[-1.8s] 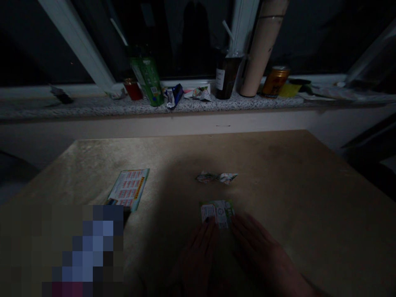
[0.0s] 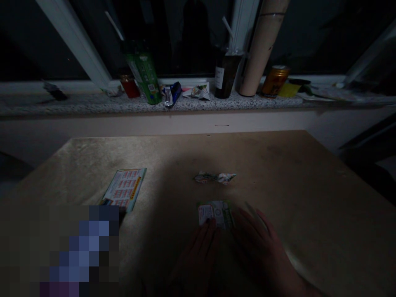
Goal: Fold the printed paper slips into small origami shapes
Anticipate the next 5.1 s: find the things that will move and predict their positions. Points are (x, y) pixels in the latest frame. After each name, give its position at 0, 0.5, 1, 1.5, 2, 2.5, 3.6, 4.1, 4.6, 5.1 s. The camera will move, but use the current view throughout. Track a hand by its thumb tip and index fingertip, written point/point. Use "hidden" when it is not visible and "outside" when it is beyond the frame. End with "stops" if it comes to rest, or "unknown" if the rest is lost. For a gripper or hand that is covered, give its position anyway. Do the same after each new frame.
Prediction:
green and white printed paper slip: (215, 214) (215, 215) (214, 215) (214, 215) (214, 215) (212, 225) (212, 228) stops
left hand: (228, 283)/(223, 229) (220, 272)/(218, 229) (217, 270)/(216, 231) (204, 257)/(205, 230) (203, 253)/(215, 233) (208, 254)/(206, 220) (208, 251)/(209, 215) (206, 247)/(216, 224) (207, 245)/(217, 224) (213, 279)/(211, 229)
right hand: (239, 242)/(230, 229) (241, 237)/(229, 231) (236, 242)/(223, 225) (232, 247)/(219, 226) (230, 246)/(215, 228) (227, 264)/(212, 251) (230, 250)/(215, 231) (228, 247)/(214, 228) (228, 243)/(213, 231) (229, 249)/(215, 233)

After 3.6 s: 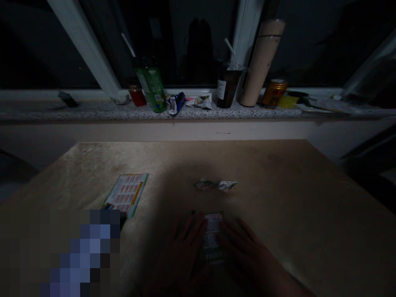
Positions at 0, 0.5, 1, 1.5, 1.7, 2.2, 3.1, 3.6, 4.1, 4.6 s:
green and white printed paper slip: (213, 237) (213, 237) (214, 236) (214, 238) (214, 239) (215, 238) (214, 228) (213, 224) stops
left hand: (208, 262)/(209, 223) (206, 257)/(216, 233) (207, 255)/(217, 232) (212, 292)/(211, 238) (212, 289)/(211, 235) (204, 256)/(209, 224) (210, 269)/(212, 228) (206, 269)/(208, 227) (210, 270)/(213, 229) (223, 275)/(222, 230)
right hand: (231, 261)/(215, 240) (229, 258)/(214, 237) (228, 254)/(213, 240) (229, 260)/(215, 242) (230, 259)/(216, 243) (231, 259)/(216, 243) (225, 233)/(218, 232) (222, 214)/(219, 217) (218, 211)/(219, 212) (220, 211)/(220, 212)

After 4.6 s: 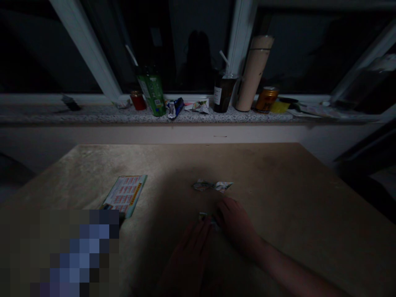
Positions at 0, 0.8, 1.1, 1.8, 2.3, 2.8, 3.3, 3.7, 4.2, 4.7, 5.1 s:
left hand: (219, 272)/(218, 227) (221, 277)/(215, 227) (220, 276)/(215, 228) (221, 279)/(216, 227) (221, 277)/(215, 226) (224, 277)/(218, 226) (214, 265)/(218, 231) (221, 287)/(216, 234) (224, 290)/(214, 237) (222, 285)/(216, 234) (223, 291)/(216, 235)
right hand: (216, 211)/(217, 212) (216, 213)/(218, 211) (217, 213)/(218, 211) (217, 212)/(218, 211) (217, 212)/(217, 211) (222, 261)/(213, 229) (217, 256)/(214, 229) (219, 256)/(211, 232) (223, 252)/(215, 233) (225, 245)/(218, 233) (225, 241)/(220, 233)

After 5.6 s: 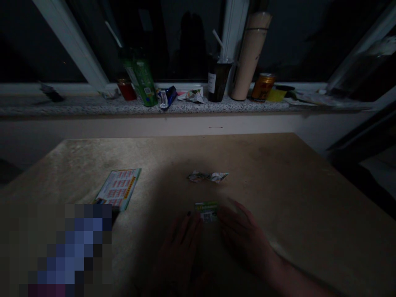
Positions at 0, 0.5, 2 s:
left hand: (212, 268)/(206, 222) (209, 275)/(203, 222) (207, 253)/(204, 215)
right hand: (222, 231)/(214, 225) (219, 235)/(213, 225) (211, 246)/(201, 225)

